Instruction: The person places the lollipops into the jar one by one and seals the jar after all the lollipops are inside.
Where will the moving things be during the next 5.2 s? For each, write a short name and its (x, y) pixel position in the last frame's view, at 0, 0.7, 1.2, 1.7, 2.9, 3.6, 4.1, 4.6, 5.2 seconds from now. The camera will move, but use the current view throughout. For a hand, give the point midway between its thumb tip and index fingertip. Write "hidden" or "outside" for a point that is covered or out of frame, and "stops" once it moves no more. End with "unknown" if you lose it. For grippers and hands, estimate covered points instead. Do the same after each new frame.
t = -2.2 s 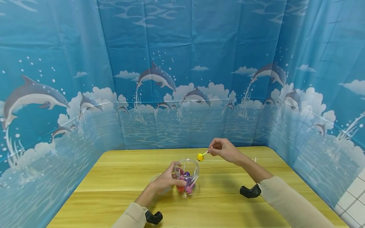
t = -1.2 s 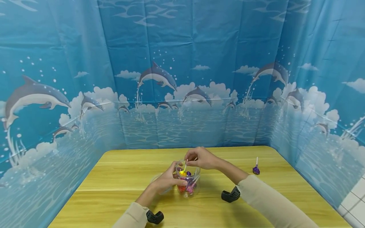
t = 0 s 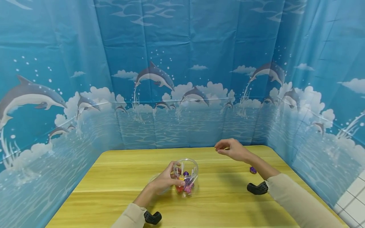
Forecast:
purple lollipop: (253, 170) (253, 170) (253, 170) (253, 170) (244, 162) (232, 159) (223, 157) (206, 155) (188, 166)
right hand: (222, 150) (246, 151) (261, 155) (260, 158) (253, 152) (242, 148) (233, 147) (217, 144) (197, 153)

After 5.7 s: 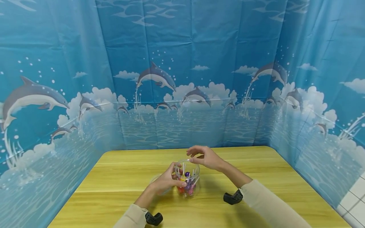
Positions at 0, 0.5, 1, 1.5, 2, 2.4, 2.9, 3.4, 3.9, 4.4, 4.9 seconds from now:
clear plastic jar lid: hidden hidden (163, 182) (162, 172) (169, 162) (182, 160) (193, 167) (191, 168) (192, 167) (192, 169) (188, 167)
left hand: (189, 174) (190, 174) (172, 177) (171, 165) (177, 158) (193, 158) (206, 165) (205, 170) (201, 162) (206, 168) (197, 166)
right hand: (193, 156) (195, 170) (193, 177) (193, 177) (192, 177) (192, 176) (191, 177) (189, 180) (190, 177) stops

